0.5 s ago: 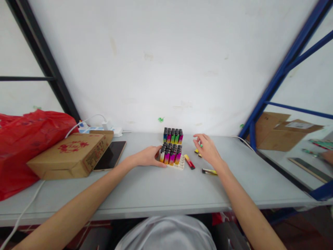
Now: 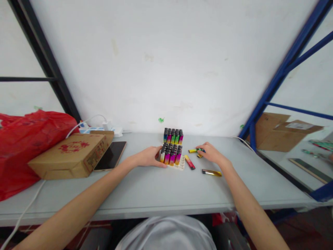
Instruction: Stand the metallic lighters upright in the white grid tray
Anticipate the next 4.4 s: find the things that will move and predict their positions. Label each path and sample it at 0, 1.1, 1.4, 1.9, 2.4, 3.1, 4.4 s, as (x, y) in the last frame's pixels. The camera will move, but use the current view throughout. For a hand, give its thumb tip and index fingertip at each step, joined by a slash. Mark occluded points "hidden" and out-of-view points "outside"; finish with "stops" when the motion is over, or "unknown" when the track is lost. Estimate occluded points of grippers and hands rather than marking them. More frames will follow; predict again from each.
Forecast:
green and yellow metallic lighter: (196, 150) (193, 146) (194, 145) (196, 146) (190, 144) (179, 159) (178, 160)
blue and yellow metallic lighter: (201, 156) (201, 156) (201, 156) (201, 156) (201, 156) (201, 156) (200, 146)
right hand: (199, 151)/(196, 148) (193, 139)/(192, 142) (192, 137)/(190, 144) (188, 143)/(194, 153) (186, 143)/(184, 149) (177, 158)/(177, 157) (198, 148)/(197, 145)

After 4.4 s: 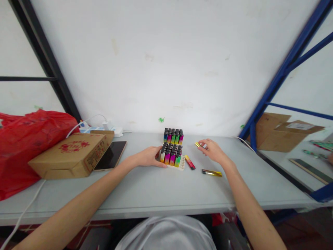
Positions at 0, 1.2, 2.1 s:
blue and yellow metallic lighter: (200, 146) (196, 147) (184, 152)
right hand: (198, 148)/(197, 145) (189, 145)/(195, 152) (183, 154)/(187, 158)

